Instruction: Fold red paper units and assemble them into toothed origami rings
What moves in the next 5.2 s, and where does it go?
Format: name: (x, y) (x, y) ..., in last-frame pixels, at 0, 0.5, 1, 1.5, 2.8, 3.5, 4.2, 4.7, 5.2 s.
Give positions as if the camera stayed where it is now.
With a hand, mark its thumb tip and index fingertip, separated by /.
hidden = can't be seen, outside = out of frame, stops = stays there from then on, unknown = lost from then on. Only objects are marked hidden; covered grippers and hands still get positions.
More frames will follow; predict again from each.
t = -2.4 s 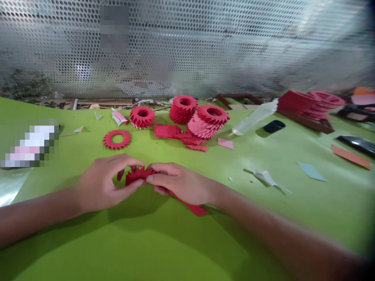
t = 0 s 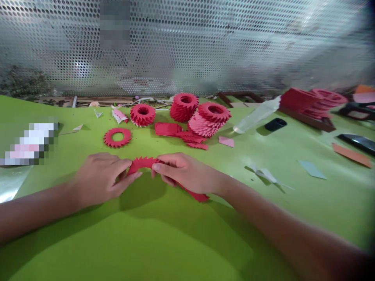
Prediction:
red toothed origami ring: (146, 162) (148, 168) (147, 158) (146, 158) (141, 166) (141, 158) (134, 172) (131, 177) (131, 176)
left hand: (138, 172)/(126, 175) (145, 172)/(133, 189) (142, 161)/(136, 179) (143, 164)/(137, 180) (146, 170)/(134, 184) (146, 168)/(134, 179) (141, 173)/(145, 164) (140, 176)/(144, 169) (139, 173)/(145, 166)
right hand: (151, 165)/(156, 179) (148, 172)/(158, 184) (151, 155)/(157, 171) (152, 152)/(160, 168) (147, 160)/(154, 174) (153, 150)/(159, 163) (146, 163)/(155, 177) (143, 170)/(156, 183) (141, 169)/(158, 181)

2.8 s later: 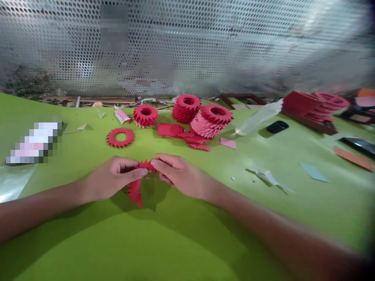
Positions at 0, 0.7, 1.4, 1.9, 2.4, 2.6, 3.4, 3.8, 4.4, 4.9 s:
red toothed origami ring: (144, 166) (144, 159) (137, 172) (134, 177) (134, 176) stops
left hand: (149, 170)/(137, 184) (149, 168)/(137, 179) (144, 174)/(147, 164) (143, 177)/(147, 169) (142, 174)/(148, 167) (142, 172)/(147, 164) stops
right hand: (150, 160)/(157, 175) (156, 151)/(162, 164) (149, 164)/(157, 177) (146, 171)/(159, 183) (144, 169)/(160, 182) (146, 164)/(158, 180) (146, 169)/(160, 180) (150, 162)/(161, 180) (150, 161)/(162, 183) (146, 165)/(164, 186)

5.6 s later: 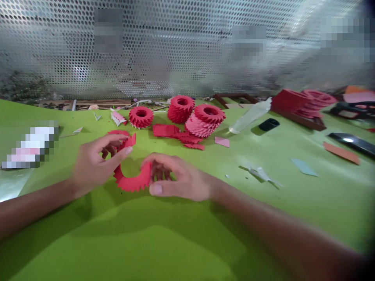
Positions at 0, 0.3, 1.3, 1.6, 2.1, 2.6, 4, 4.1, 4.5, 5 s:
red toothed origami ring: (128, 182) (121, 151) (140, 164) (140, 169) (138, 172) (137, 172) (132, 190) stops
left hand: (130, 148)/(128, 139) (119, 134)/(117, 130) (117, 135)/(132, 156) (125, 144)/(132, 165) (118, 144)/(127, 172) (129, 155)/(130, 184) (126, 178)/(128, 198) (127, 182)/(129, 199) (129, 187)/(130, 202) (128, 185)/(131, 201)
right hand: (143, 188)/(139, 171) (150, 184)/(138, 160) (150, 153)/(155, 160) (154, 150)/(150, 148) (150, 163)/(148, 163) (142, 174)/(139, 173) (140, 195)/(136, 189) (141, 197)/(137, 194) (144, 194)/(138, 193) (143, 193)/(140, 190)

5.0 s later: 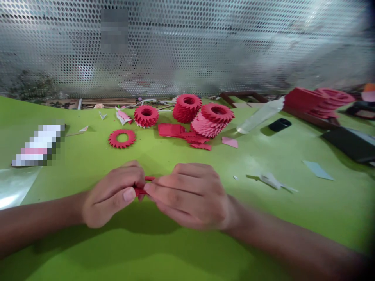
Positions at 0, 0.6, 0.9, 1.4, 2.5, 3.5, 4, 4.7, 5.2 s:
red toothed origami ring: (142, 190) (147, 183) (144, 181) (144, 182) (143, 180) (143, 180) (144, 180) (145, 178) (144, 171)
left hand: (137, 186)/(139, 201) (143, 178)/(141, 192) (140, 173)/(140, 190) (141, 177)/(137, 194) (141, 179)/(138, 192) (141, 179)/(138, 193) (141, 179)/(138, 193) (142, 179)/(137, 192) (141, 162)/(144, 175)
right hand: (150, 194)/(148, 191) (149, 184)/(148, 182) (148, 183)/(147, 181) (150, 186)/(149, 186) (150, 185)/(149, 185) (150, 186)/(147, 184) (150, 186)/(148, 186) (150, 184)/(147, 186) (149, 175)/(145, 173)

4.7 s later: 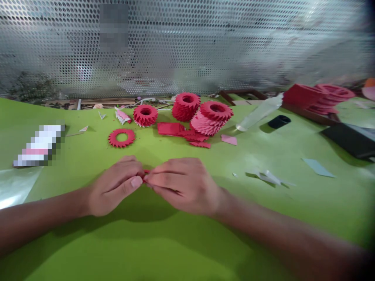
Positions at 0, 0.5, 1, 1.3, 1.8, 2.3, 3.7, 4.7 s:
red toothed origami ring: (145, 176) (144, 169) (144, 174) (145, 175) (142, 175) (140, 184) (144, 183) (152, 187)
left hand: (142, 177)/(137, 190) (141, 161)/(144, 173) (140, 166)/(143, 155) (140, 166)/(144, 156) (140, 167)/(144, 157) (142, 171)/(146, 164) (143, 171)/(148, 161) (150, 168)/(146, 168)
right hand: (150, 182)/(147, 184) (148, 173)/(145, 171) (147, 170)/(149, 160) (152, 168)/(153, 165) (150, 168)/(151, 164) (147, 169)/(153, 174) (147, 176)/(156, 181) (145, 168)/(151, 176)

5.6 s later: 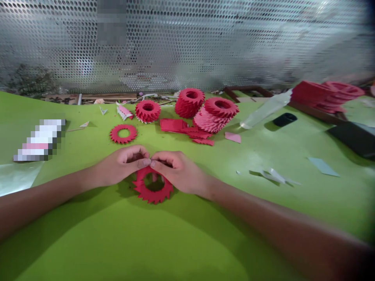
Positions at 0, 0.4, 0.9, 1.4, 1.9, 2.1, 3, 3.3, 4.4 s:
left hand: (153, 161)/(147, 164) (152, 161)/(147, 165) (149, 154)/(146, 157) (155, 160)/(148, 164) (153, 159)/(146, 165) (153, 159)/(147, 164) (151, 157)/(144, 159) (152, 159)/(147, 161) (154, 159)/(146, 163)
right hand: (149, 163)/(153, 174) (149, 163)/(154, 176) (153, 157)/(154, 170) (151, 160)/(152, 167) (150, 160)/(152, 169) (150, 161)/(152, 169) (153, 155)/(153, 161) (151, 157)/(151, 167) (152, 160)/(153, 170)

